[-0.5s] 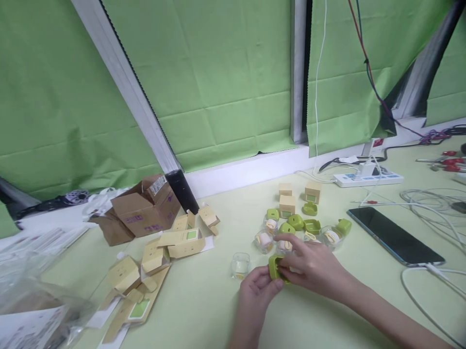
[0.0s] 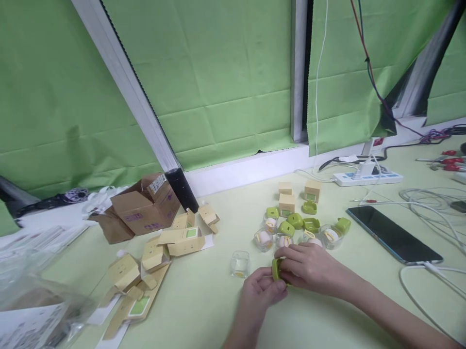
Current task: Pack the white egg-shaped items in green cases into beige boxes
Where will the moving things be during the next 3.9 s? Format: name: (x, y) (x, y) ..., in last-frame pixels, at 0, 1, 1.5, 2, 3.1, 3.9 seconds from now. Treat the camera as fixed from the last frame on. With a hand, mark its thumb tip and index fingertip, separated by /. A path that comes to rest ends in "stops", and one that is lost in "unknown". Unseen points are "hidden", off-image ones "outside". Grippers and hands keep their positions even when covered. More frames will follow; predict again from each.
white egg-shaped item: hidden (299, 271) (281, 267) (276, 279) (279, 288) (276, 275)
left hand: (283, 281)/(281, 274) (268, 269)/(269, 257) (265, 263)/(280, 259) (267, 269)/(283, 262) (278, 280)/(283, 268) (269, 274)/(277, 268)
right hand: (283, 267)/(287, 272) (280, 286)/(269, 255) (281, 279)/(271, 254) (276, 288)/(257, 278) (282, 288)/(260, 280) (282, 290)/(253, 280)

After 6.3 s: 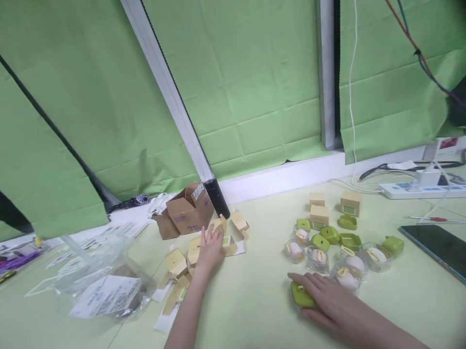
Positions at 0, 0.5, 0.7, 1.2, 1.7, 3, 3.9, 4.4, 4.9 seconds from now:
green case lid: (302, 295) (314, 250) (317, 251) (313, 255) (326, 238) (312, 253) hidden hidden hidden
white egg-shaped item: hidden (307, 258) (309, 256) (313, 252) (318, 248) hidden hidden hidden hidden
clear plastic case cup: hidden (305, 258) (303, 259) (310, 254) (316, 249) hidden hidden hidden hidden
beige box with green label: (228, 243) (290, 273) (297, 275) (301, 279) (294, 262) (303, 303) (287, 286) (275, 275) (281, 284)
left hand: (223, 252)/(226, 234) (297, 293)/(296, 257) (302, 293)/(293, 246) (314, 299)/(286, 243) (283, 262)/(260, 243) (314, 305)/(293, 261) (286, 264)/(291, 256) (273, 257)/(284, 253) (279, 262)/(288, 257)
right hand: (304, 310)/(290, 280) (318, 259)/(310, 239) (312, 257)/(310, 241) (308, 254)/(317, 259) (322, 242)/(321, 247) (310, 253)/(306, 253) (306, 278)/(297, 253) (309, 312)/(283, 304) (305, 312)/(295, 309)

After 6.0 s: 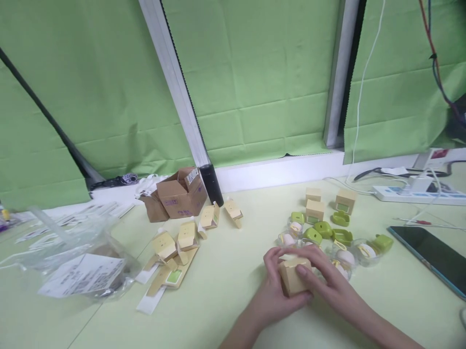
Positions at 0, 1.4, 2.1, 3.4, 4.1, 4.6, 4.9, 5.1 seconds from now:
beige box with green label: (295, 275) (267, 244) (265, 210) (270, 208) stops
beige box with green label: (233, 211) (233, 211) (233, 211) (242, 220) (238, 226) stops
green case lid: (297, 218) (297, 218) (297, 218) (297, 218) (290, 198) (277, 255) (269, 251) (274, 251)
white egg-shaped item: (287, 240) hidden hidden hidden (287, 279) (298, 294) (314, 255) (310, 249)
clear plastic case cup: (285, 242) hidden hidden hidden (284, 281) (292, 291) (299, 300) (299, 300)
right hand: (300, 266)/(289, 255) (270, 240)/(263, 222) (288, 249)/(275, 231) unknown

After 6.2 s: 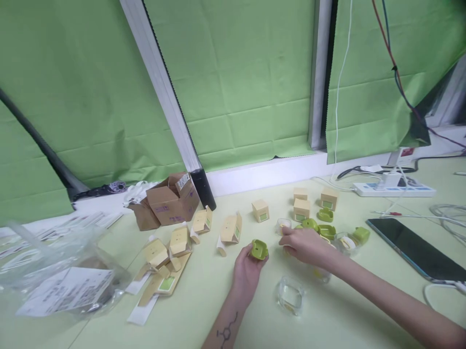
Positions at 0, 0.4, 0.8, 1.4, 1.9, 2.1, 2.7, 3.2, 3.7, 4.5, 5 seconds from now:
green case lid: (258, 250) (259, 245) (260, 243) (268, 245) (271, 249) stops
white egg-shaped item: hidden hidden hidden (289, 239) (291, 242) (292, 242) (295, 245) (288, 254) (281, 237) (273, 261) (266, 256)
left hand: (253, 244)/(255, 244) (252, 241)/(258, 242) (253, 241)/(257, 239) (259, 243)/(268, 243) (265, 246)/(276, 250) (268, 248)/(276, 256) (275, 257)/(269, 259) (267, 251)/(266, 252) (260, 244)/(270, 248) (267, 253)/(276, 259) (263, 247)/(266, 242)
right hand: (289, 247)/(283, 250) (286, 248)/(284, 252) (282, 250)/(282, 253) (273, 234)/(269, 236) (278, 249)/(275, 255) (278, 252)/(278, 261) (279, 260)/(273, 243) (275, 264)/(278, 250) (277, 245)/(275, 230) (276, 265)/(258, 255) (278, 262)/(267, 246)

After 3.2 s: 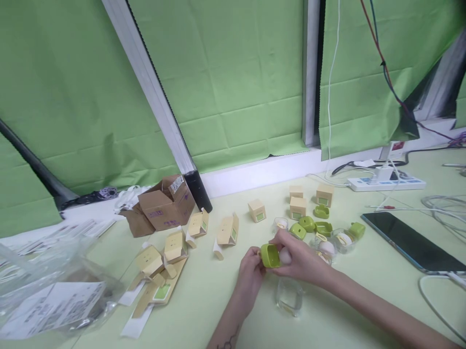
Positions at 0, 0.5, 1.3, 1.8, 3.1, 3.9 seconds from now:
green case lid: (270, 256) (266, 255) (268, 255) (269, 255) hidden (292, 293)
white egg-shaped item: (285, 256) (278, 239) (271, 264) (262, 259) (270, 266) hidden
left hand: (263, 254)/(262, 255) (257, 246)/(267, 250) (264, 256)/(273, 262) (260, 250)/(263, 244) (272, 258)/(274, 256) (233, 228)/(221, 220)
right hand: (272, 267)/(274, 252) (274, 247)/(271, 232) (273, 268)/(255, 258) (275, 264)/(264, 248) (282, 266)/(280, 269) (293, 298)/(281, 291)

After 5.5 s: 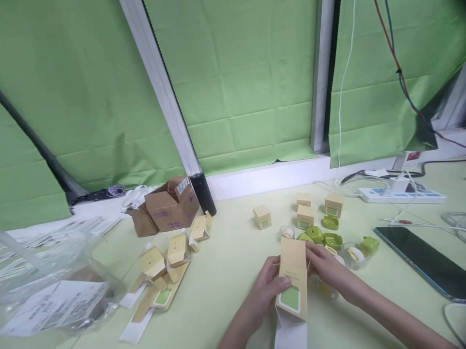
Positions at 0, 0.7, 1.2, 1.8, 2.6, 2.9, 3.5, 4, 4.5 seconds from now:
beige box with green label: (293, 281) (263, 257) (273, 263) (287, 277) (285, 274) (253, 230) (255, 225) stops
beige box with green label: (201, 228) (201, 228) (201, 228) (201, 228) (201, 228) (201, 228) (200, 224) (222, 243) (220, 250)
white egg-shaped item in clear cup: (297, 257) (297, 257) (297, 257) (297, 257) (297, 257) (297, 257) (293, 252) (295, 255) (287, 284)
left hand: (289, 281)/(287, 263) (260, 253)/(263, 251) (272, 260)/(274, 260) (293, 296)/(278, 267) (286, 292)/(276, 261) (254, 237)/(248, 222) (215, 230)/(207, 223) (218, 254)/(214, 233) (309, 246)/(304, 229)

